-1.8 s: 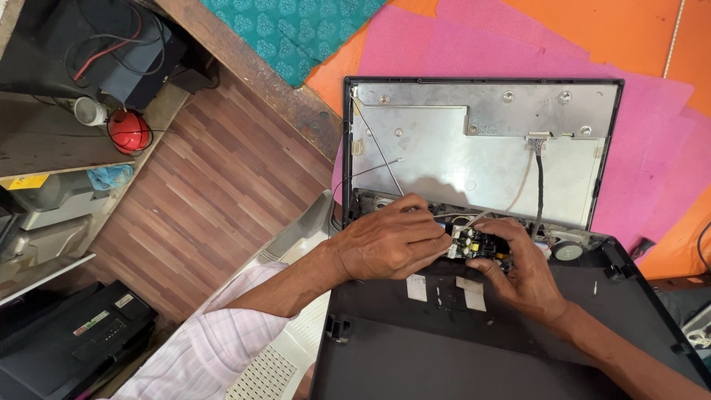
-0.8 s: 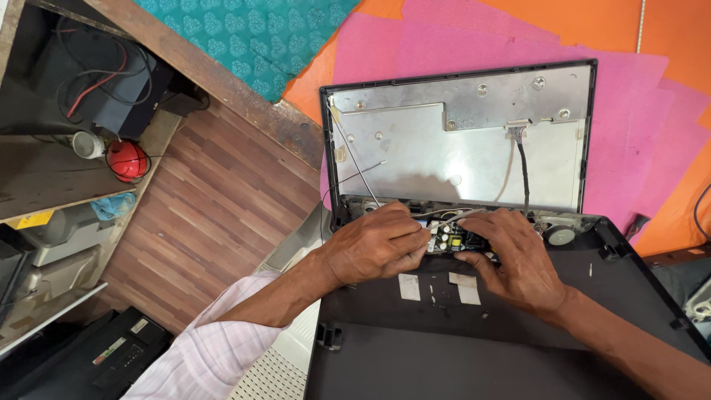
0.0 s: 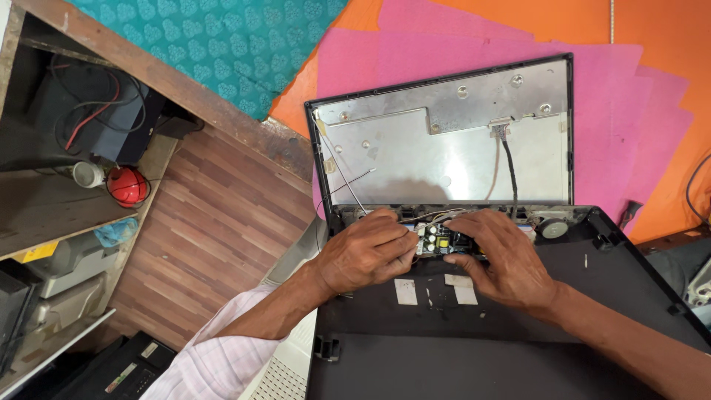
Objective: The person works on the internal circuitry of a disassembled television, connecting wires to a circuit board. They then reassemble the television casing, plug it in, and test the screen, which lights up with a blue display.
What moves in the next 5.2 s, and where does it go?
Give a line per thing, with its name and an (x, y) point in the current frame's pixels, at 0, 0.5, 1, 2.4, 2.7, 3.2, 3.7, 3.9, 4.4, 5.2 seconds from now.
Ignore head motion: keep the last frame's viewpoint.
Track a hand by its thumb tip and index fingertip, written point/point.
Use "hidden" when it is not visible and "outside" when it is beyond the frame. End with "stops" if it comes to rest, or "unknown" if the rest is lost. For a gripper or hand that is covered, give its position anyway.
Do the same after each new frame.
right hand: (450, 259)/(453, 223) (451, 260)/(452, 220) (452, 258)/(452, 221) (455, 256)/(450, 219) (452, 256)/(450, 217) (438, 257)/(449, 217) (432, 258)/(442, 217) stops

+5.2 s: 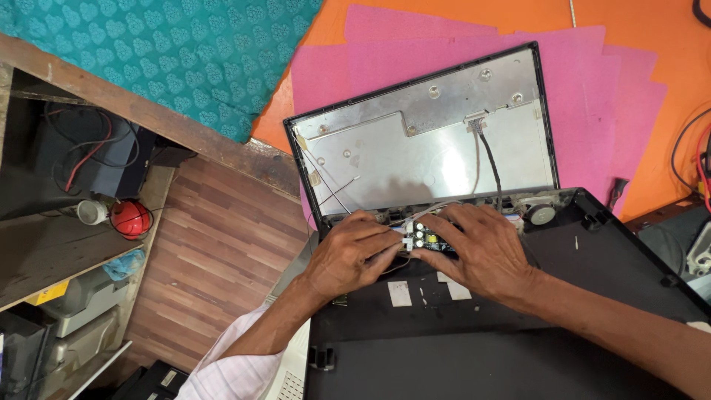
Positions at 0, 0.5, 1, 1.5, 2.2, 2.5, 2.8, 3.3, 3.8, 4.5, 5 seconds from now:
small circuit board: (431, 239) (442, 234) (440, 234) (432, 235) (419, 248) (417, 250) (415, 252) (415, 254) stops
white wire with connector: (330, 189) (323, 212) stops
thin black and white lead: (330, 197) (330, 200) (344, 196) (336, 239) (377, 259) (380, 261) (383, 263) (384, 264) stops
left hand: (398, 250)/(401, 236) (327, 207)/(325, 189) (330, 197)/(335, 196) (329, 251)/(335, 239) (384, 269)/(385, 258) (383, 271)/(384, 262) (381, 272)/(382, 264) (381, 274)/(382, 266) stops
right hand: (419, 258)/(425, 219) (427, 250)/(435, 212) (424, 249)/(432, 214) (419, 255)/(423, 215) (410, 269)/(412, 228) (409, 271)/(410, 230) (408, 273)/(408, 231) (407, 275)/(407, 235) stops

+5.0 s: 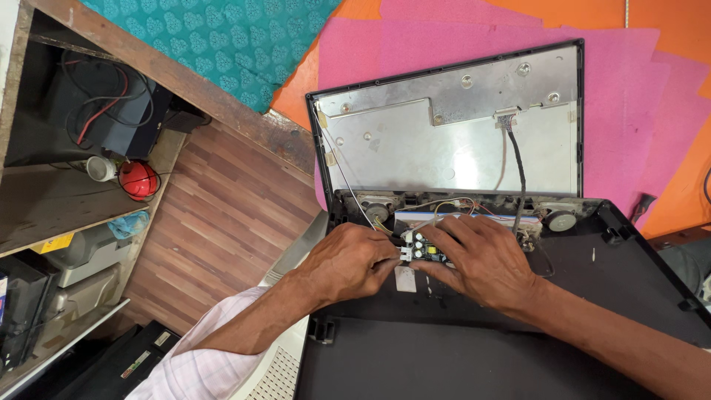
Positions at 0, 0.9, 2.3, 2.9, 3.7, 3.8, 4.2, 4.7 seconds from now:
small circuit board: (430, 250) (430, 250) (429, 251) (428, 252) (426, 255) (427, 255) (424, 259) (423, 265)
thin black and white lead: (398, 257) (398, 258) (398, 259) (399, 260) (397, 262) (397, 262) (393, 265) (365, 261)
left hand: (392, 264)/(395, 260) (392, 265)/(395, 258) (394, 265)/(391, 258) (387, 266)/(394, 266) (387, 261)/(392, 258) (385, 263)/(392, 261) (376, 262)/(391, 259) (362, 247)/(367, 234)
right hand: (418, 271)/(424, 229) (419, 269)/(425, 228) (415, 272)/(422, 230) (416, 272)/(423, 232) (416, 276)/(423, 234) (416, 277)/(423, 236) (412, 279)/(420, 237) (412, 287)/(412, 256)

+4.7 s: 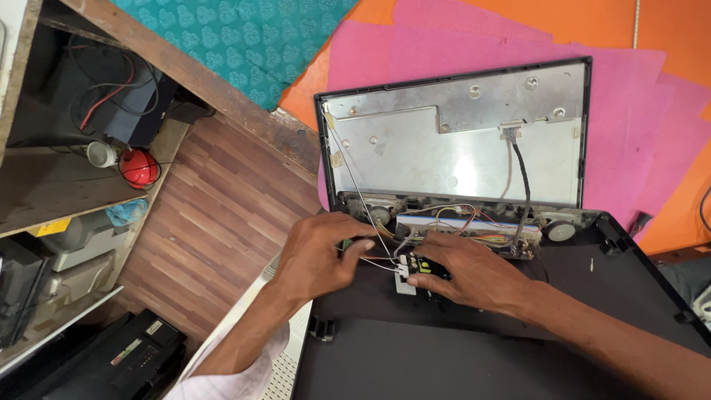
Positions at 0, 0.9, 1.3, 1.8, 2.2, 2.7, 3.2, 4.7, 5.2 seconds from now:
small circuit board: (424, 267) (426, 269) (441, 276) (432, 267) (429, 272) (438, 274) stops
black television back cover: (483, 331) (483, 330) (480, 307) stops
left hand: (367, 245)/(373, 232) (337, 330)/(326, 294) (282, 307)/(327, 291) (390, 273)/(403, 263) (396, 279)/(411, 258) (398, 279)/(414, 256) (395, 277)/(416, 258) (350, 287)/(403, 289) (364, 247)/(383, 228)
right hand: (413, 287)/(414, 257) (414, 291)/(411, 261) (420, 295)/(417, 261) (435, 278)/(417, 261) (455, 283)/(434, 258) (483, 286)/(463, 263) (485, 283)/(455, 254) (483, 286)/(448, 256) (560, 220)/(522, 186)

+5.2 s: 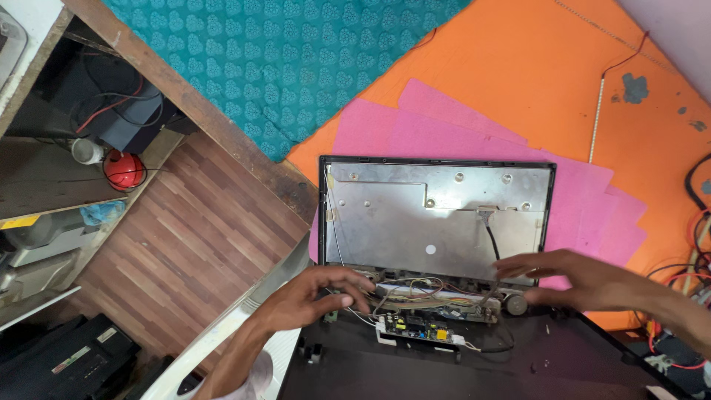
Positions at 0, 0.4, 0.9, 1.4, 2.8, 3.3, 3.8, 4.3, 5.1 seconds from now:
black television back cover: (450, 364) (450, 364) (472, 371) (469, 362) (479, 314) (486, 275) (462, 276) (454, 273) (442, 272)
left hand: (354, 304)/(373, 289) (316, 295)/(340, 291) (281, 300)/(319, 241) (288, 278)/(309, 250) (312, 311)/(306, 276) (331, 307)/(316, 275) (333, 299)/(325, 278) (331, 287)/(324, 266) (327, 285)/(321, 263)
right hand: (523, 302)/(495, 264) (680, 329)/(662, 303) (696, 358)/(636, 310) (639, 310)/(591, 265) outside/(684, 277) (690, 275)/(631, 285) (625, 250)/(588, 283) (609, 252)/(589, 282) (577, 260)/(567, 282)

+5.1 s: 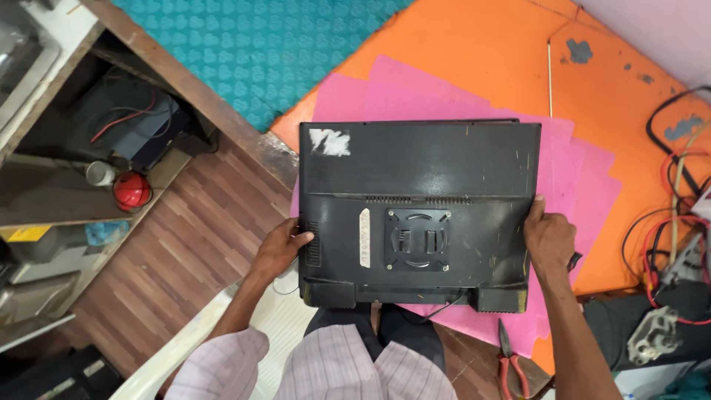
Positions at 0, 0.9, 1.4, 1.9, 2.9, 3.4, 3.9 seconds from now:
black television back cover: (417, 213) (405, 244) (397, 229) (406, 228) (429, 183) (408, 221) (400, 229)
thin black and white lead: (280, 291) (280, 291) (280, 291) (280, 291) (298, 290) (305, 289) (293, 294)
left hand: (312, 233)/(306, 220) (285, 233)/(290, 229) (312, 204)/(310, 205) (318, 189)/(316, 192) (264, 267)/(270, 244) (311, 284)/(301, 267) (295, 299)/(282, 262)
right hand: (539, 196)/(537, 224) (528, 313)/(572, 280) (477, 312)/(498, 280) (502, 314)/(519, 284) (520, 285)/(548, 244) (519, 271)/(542, 239) (510, 276)/(530, 250)

